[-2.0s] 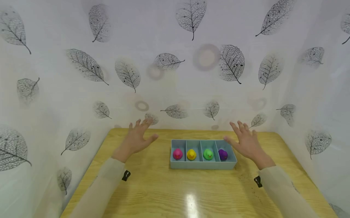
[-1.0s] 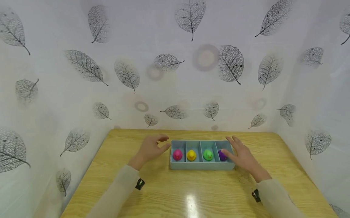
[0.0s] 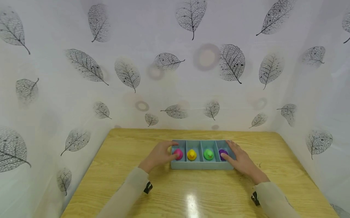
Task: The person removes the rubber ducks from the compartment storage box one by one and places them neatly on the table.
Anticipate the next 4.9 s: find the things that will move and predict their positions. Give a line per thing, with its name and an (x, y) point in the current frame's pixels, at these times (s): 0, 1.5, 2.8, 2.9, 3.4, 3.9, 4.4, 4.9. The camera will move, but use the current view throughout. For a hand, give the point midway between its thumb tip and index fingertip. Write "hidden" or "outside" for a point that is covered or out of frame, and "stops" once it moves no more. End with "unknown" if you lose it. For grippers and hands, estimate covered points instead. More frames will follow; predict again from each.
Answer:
pink rubber duck: (178, 154) (178, 154) (179, 155) (179, 155) (179, 155) (178, 153) (177, 146) (172, 141)
left hand: (178, 151) (179, 154) (179, 156) (179, 156) (179, 157) (179, 153) (178, 146) (172, 139)

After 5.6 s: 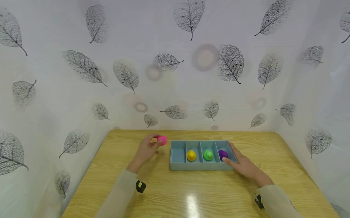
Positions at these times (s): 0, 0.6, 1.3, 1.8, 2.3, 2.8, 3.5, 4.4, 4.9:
pink rubber duck: (162, 140) (157, 141) (154, 146) (154, 149) (153, 151) stops
left hand: (162, 139) (156, 140) (153, 144) (154, 147) (153, 149) (153, 149) (153, 150) (150, 145) (160, 141)

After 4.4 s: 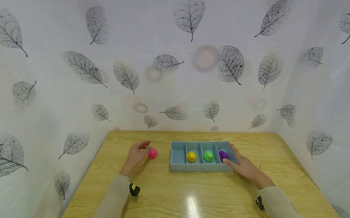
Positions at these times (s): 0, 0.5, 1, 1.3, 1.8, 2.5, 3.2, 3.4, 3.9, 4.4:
left hand: (150, 146) (161, 141) (171, 143) (176, 145) (186, 150) (191, 153) (193, 155) (193, 156) stops

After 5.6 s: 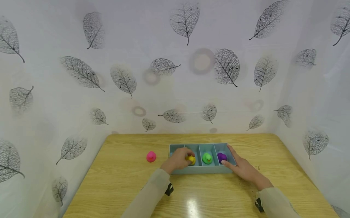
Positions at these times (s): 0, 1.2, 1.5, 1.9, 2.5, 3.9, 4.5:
yellow rubber duck: (191, 160) (189, 151) (185, 146) (178, 142) (166, 141) (146, 147) (143, 150)
left hand: (193, 160) (191, 150) (187, 144) (178, 140) (165, 138) (145, 144) (141, 147)

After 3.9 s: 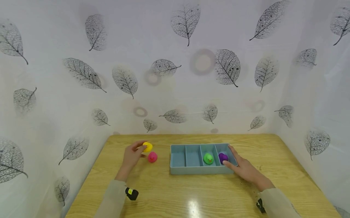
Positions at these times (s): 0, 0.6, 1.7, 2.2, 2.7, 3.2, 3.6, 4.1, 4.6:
yellow rubber duck: (147, 147) (144, 150) (142, 155) stops
left hand: (146, 144) (142, 147) (140, 152) stops

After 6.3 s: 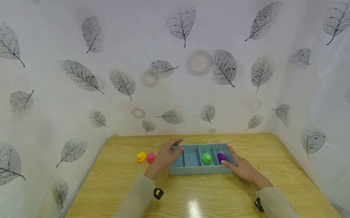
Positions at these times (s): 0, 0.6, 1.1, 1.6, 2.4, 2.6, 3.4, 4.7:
left hand: (183, 145) (195, 149) (200, 151) (205, 152) (208, 155) (209, 157) stops

